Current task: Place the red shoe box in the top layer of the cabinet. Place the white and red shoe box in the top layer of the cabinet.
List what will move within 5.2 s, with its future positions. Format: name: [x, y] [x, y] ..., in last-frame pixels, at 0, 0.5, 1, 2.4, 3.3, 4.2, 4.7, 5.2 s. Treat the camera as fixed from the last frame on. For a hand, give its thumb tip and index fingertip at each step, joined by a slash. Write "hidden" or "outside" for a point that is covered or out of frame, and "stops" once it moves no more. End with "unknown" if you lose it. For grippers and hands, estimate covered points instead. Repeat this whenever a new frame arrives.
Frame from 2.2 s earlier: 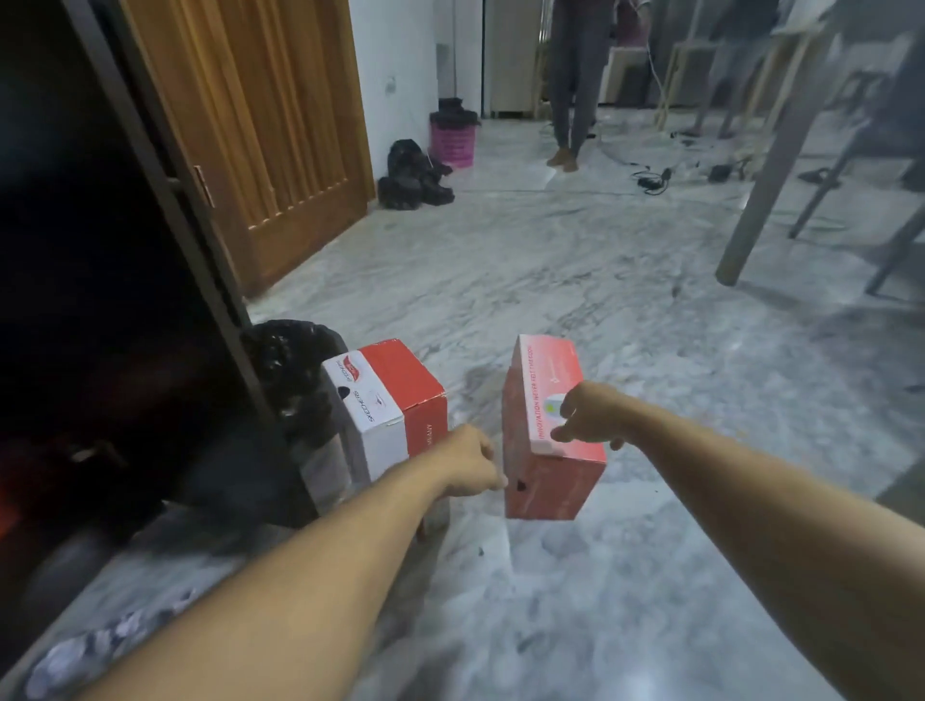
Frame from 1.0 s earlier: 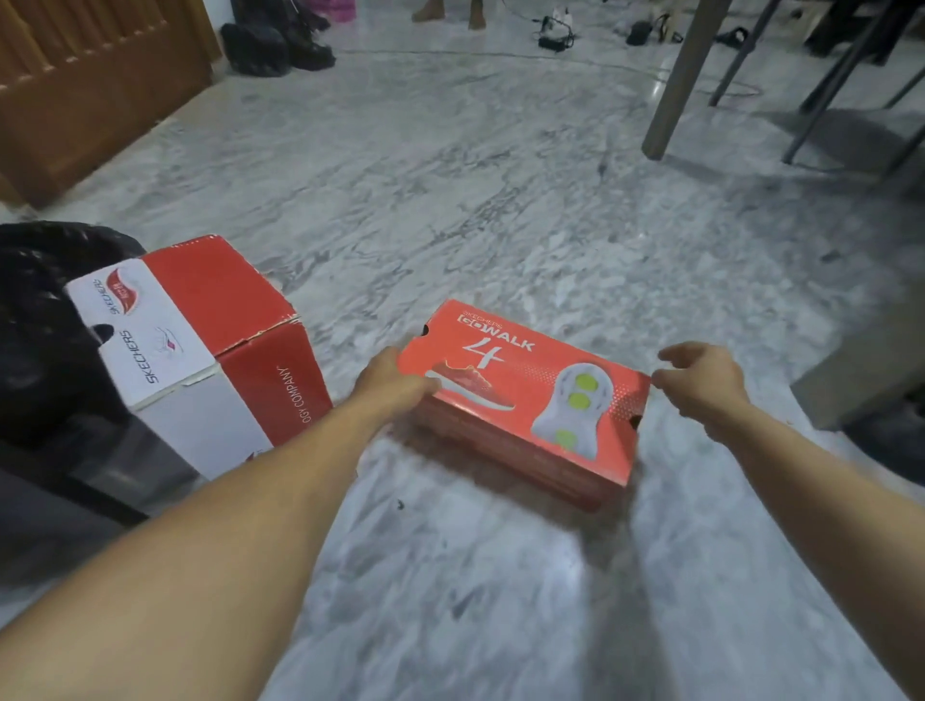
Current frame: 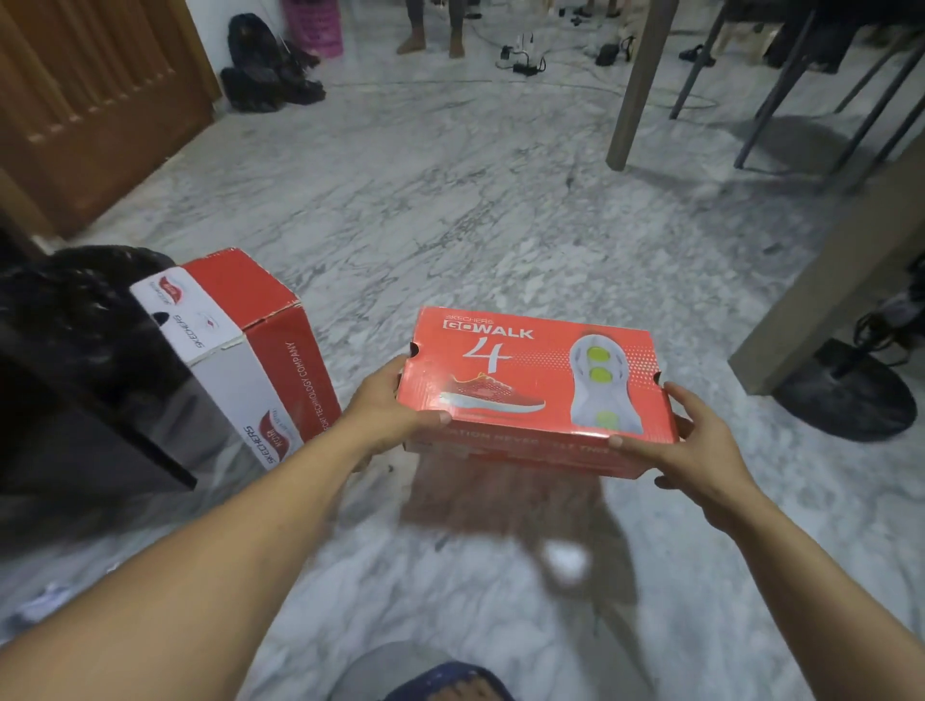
red GoWalk shoe box: [535, 387] [504, 308] hidden hidden hidden hidden hidden hidden
left hand: [448, 421]/[429, 363] [334, 384]/[275, 257] unknown
right hand: [610, 445]/[656, 381] [673, 383]/[724, 259] unknown

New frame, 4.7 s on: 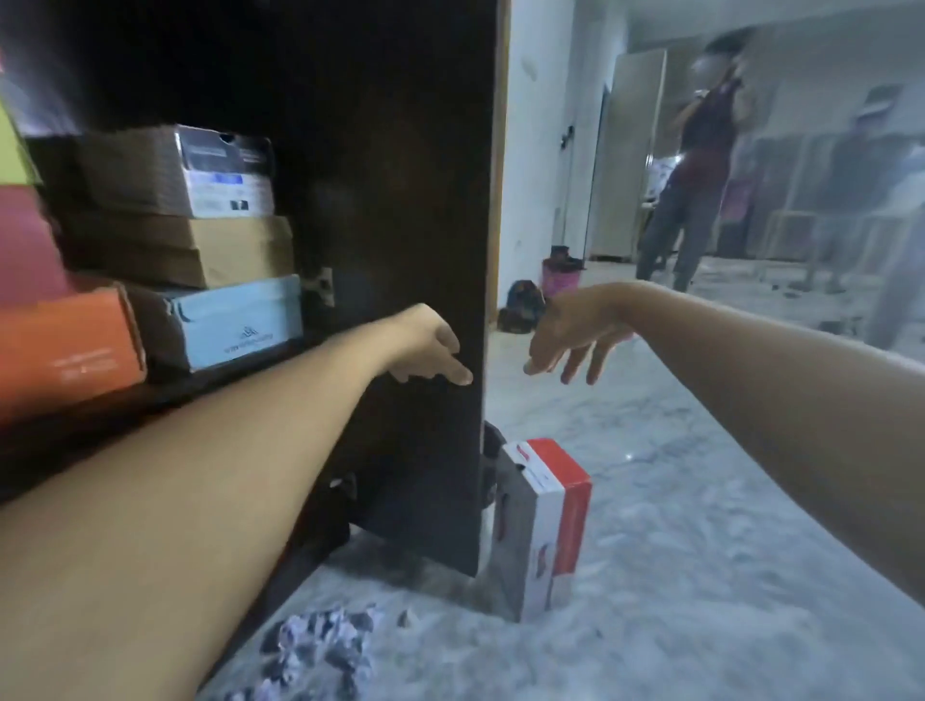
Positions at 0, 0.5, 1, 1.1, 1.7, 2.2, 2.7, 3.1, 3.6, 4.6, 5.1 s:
white and red Skechers shoe box: [539, 526] [539, 526] [540, 525] [547, 525] [609, 531] [634, 546] [634, 561] [637, 547] [622, 502] [225, 172] outside
left hand: [474, 380]/[460, 353] [536, 524]/[528, 517] [517, 577]/[503, 569] [516, 579]/[503, 570] [556, 587]/[527, 567] [576, 590]/[566, 564] [576, 597]/[564, 569] [573, 574]/[547, 541] [548, 531]/[521, 492] outside outside
right hand: [531, 373]/[537, 365] [563, 490]/[573, 473] [527, 495]/[548, 465] [537, 493]/[558, 464] [651, 510]/[659, 488] [698, 534]/[690, 506] [682, 565]/[701, 523] [695, 547]/[709, 505] [713, 503]/[717, 458] [340, 114]/[376, 111] outside

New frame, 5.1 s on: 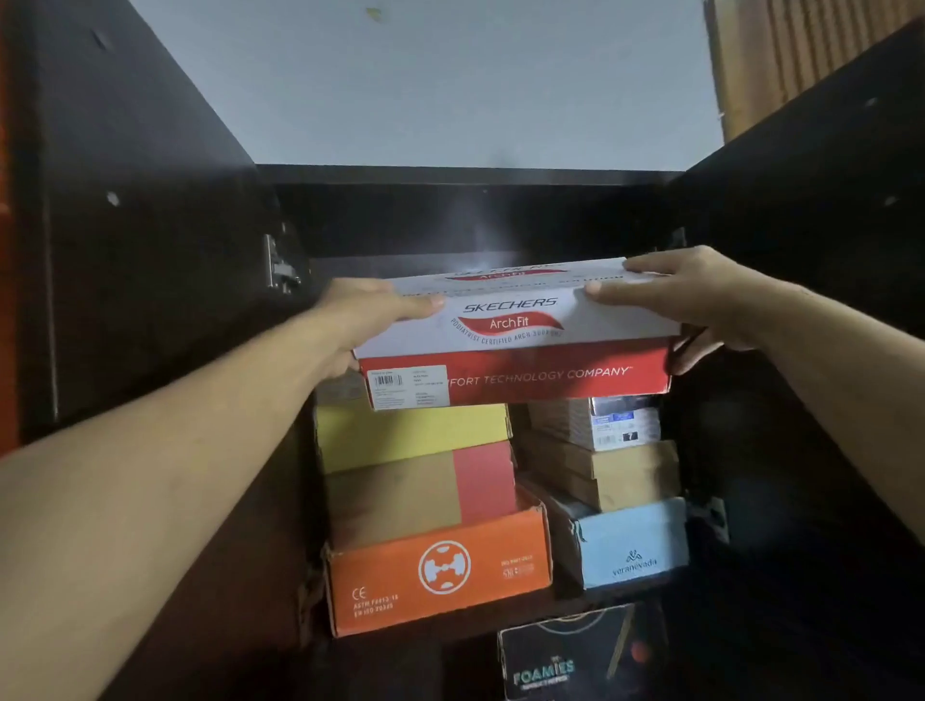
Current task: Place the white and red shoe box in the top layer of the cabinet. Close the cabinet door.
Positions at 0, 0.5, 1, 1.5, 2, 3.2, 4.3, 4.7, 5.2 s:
white and red Skechers shoe box: [513, 335] [440, 280] [413, 283] [405, 284] [399, 282] [452, 296] stops
dark wooden cabinet door: [817, 419] [817, 419] [817, 419] [817, 419] [817, 419] [856, 541] [645, 625] [610, 607] [587, 581]
left hand: [446, 301]/[422, 299] [393, 236]/[372, 241] [365, 266]/[332, 240] [342, 314]/[347, 244] [402, 340]/[399, 283] outside/[867, 608] outside/[615, 596] [594, 665]/[560, 569] [557, 609]/[520, 535]
right hand: [583, 295]/[617, 276] [493, 236]/[528, 230] [467, 241]/[486, 231] [491, 283]/[473, 263] [510, 305]/[518, 276] outside [632, 524]/[648, 463] [599, 532]/[601, 455] [577, 521]/[567, 453]

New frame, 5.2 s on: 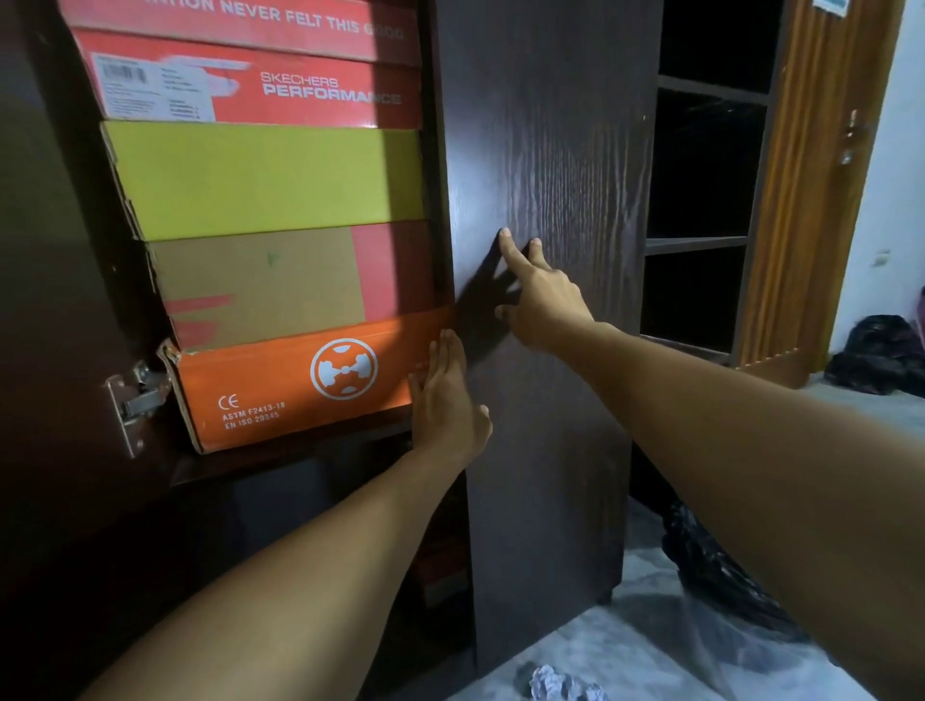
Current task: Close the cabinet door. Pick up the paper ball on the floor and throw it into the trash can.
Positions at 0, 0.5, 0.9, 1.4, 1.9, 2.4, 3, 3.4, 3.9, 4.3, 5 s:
dark wooden cabinet door: [546, 325] [548, 255] stops
dark wooden cabinet door: [58, 376] [58, 376] [58, 376] [58, 376] [120, 423] [313, 337] [282, 301] [430, 569] stops
trash can with black liner: [730, 593] [730, 593] [730, 593] [730, 593] [730, 593] [730, 593] [730, 593] [730, 593] [730, 593] [776, 591] [765, 617]
left hand: [481, 401]/[442, 326] [486, 425]/[440, 360] [424, 548]/[375, 461] unknown
right hand: [509, 309]/[504, 226] [506, 325]/[494, 254] [402, 334]/[415, 273] unknown

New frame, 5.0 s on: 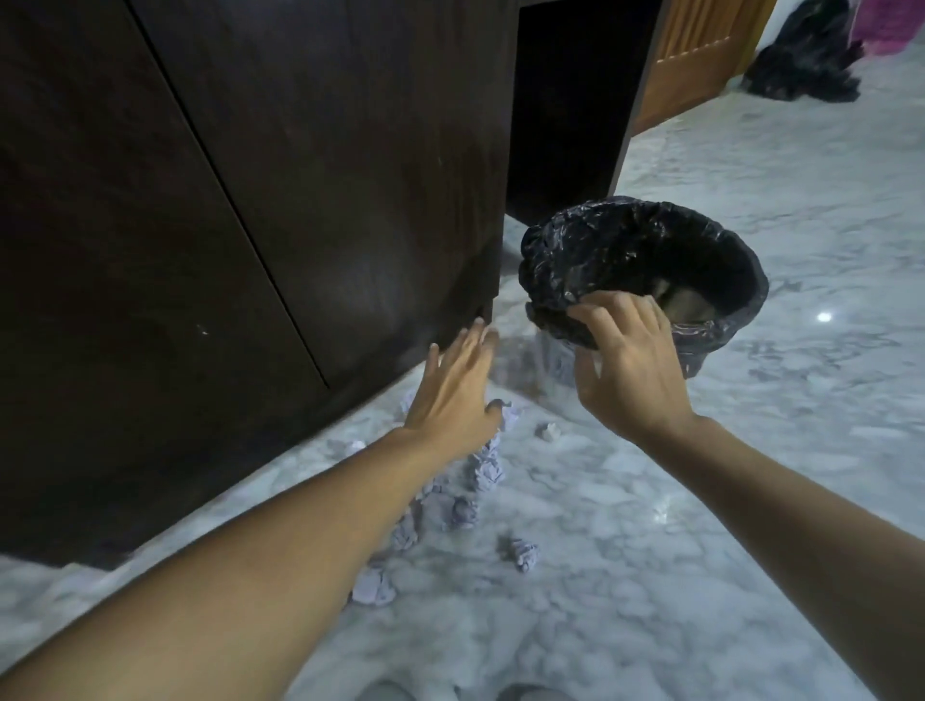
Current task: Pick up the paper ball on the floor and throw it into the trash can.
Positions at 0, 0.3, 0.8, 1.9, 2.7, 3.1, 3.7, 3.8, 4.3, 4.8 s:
bunch of crumpled paper balls: [387, 556] [387, 556] [340, 526] [380, 457] hidden hidden hidden hidden hidden hidden
bunch of crumpled paper balls: [465, 499] [465, 499] [448, 491] [481, 427] [661, 290] hidden hidden hidden hidden hidden
bunch of crumpled paper balls: [367, 451] [367, 451] [367, 451] [367, 451] [367, 451] [367, 451] [367, 451] [367, 451] [364, 451] [398, 351]
bunch of crumpled paper balls: [491, 441] [491, 441] [491, 441] [491, 441] [491, 441] [491, 441] [491, 441] [491, 441] [480, 424] [492, 333]
left hand: [499, 393]/[491, 321] [407, 525]/[356, 474] [403, 558]/[322, 509] [405, 476]/[401, 467] [622, 249]/[601, 197] [465, 362]/[425, 334] [385, 465]/[321, 447] [396, 459]/[338, 429] [382, 462]/[365, 456] [419, 360]/[398, 353]
right hand: [591, 350]/[584, 312] [488, 505]/[503, 459] [436, 547]/[447, 457] [467, 450]/[465, 425] [654, 267]/[676, 238] [539, 346]/[542, 329] [456, 446]/[488, 382] [445, 445]/[467, 381] [466, 447]/[472, 423] [470, 354]/[481, 314]

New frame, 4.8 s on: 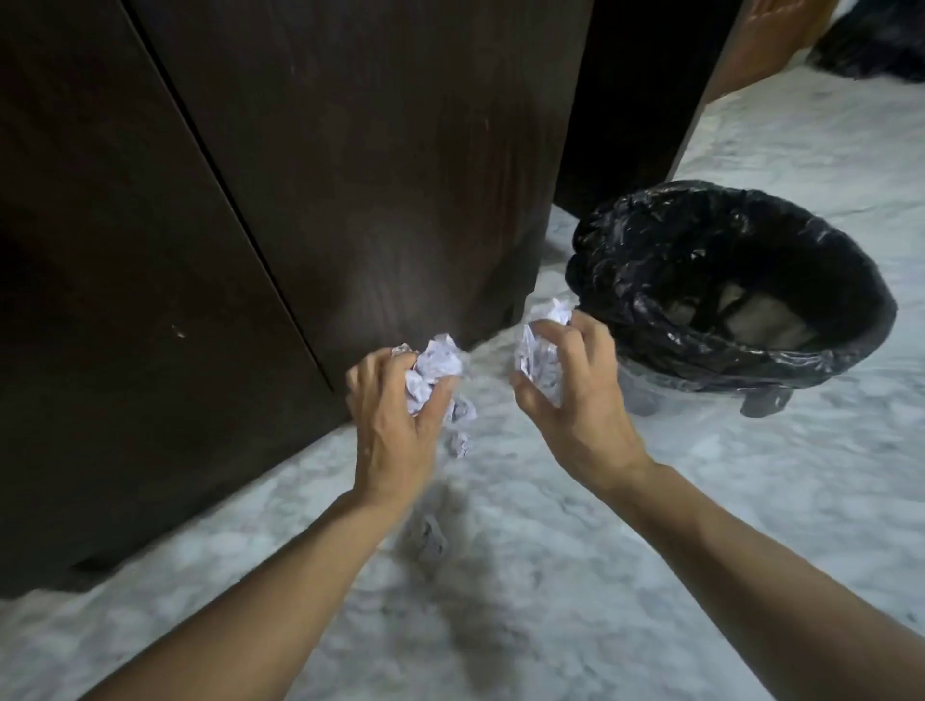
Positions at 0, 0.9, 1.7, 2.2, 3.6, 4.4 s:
trash can with black liner: [723, 311] [723, 311] [723, 311] [723, 311] [723, 311] [687, 293]
bunch of crumpled paper balls: [431, 539] [431, 539] [423, 472] [396, 479] hidden hidden
bunch of crumpled paper balls: [461, 415] [461, 415] [461, 415] [436, 410] [768, 324] hidden
left hand: [447, 375]/[422, 363] [641, 230]/[617, 213] [459, 476]/[416, 436] [412, 475]/[421, 477] [735, 182]/[710, 228] [688, 290]/[605, 227]
right hand: [514, 374]/[529, 324] [773, 272]/[781, 241] [499, 440]/[498, 410] [438, 421]/[424, 389] [790, 263]/[792, 241] [735, 298]/[800, 287]

